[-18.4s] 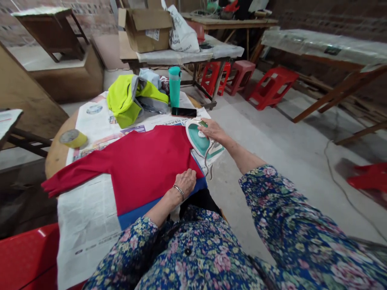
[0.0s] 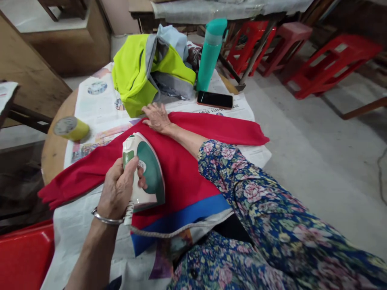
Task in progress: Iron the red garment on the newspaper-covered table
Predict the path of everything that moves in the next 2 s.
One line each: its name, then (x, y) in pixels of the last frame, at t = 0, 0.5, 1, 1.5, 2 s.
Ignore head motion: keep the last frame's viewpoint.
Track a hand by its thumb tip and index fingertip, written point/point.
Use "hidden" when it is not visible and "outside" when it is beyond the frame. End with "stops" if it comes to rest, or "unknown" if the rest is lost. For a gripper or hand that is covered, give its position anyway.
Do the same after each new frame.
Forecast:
green and white iron: (143, 172) (149, 175) (172, 171) (180, 167) (150, 173)
red sweatshirt with blue hem: (172, 173) (176, 166) (180, 164) stops
left hand: (145, 157)/(139, 164) (151, 156)/(141, 164) (176, 151)/(165, 157) (188, 149)/(175, 155) (151, 153)/(140, 164)
right hand: (145, 118)/(142, 112) (171, 110)/(171, 106) (190, 151)/(182, 141) (189, 151)/(181, 141) (187, 153)/(179, 144)

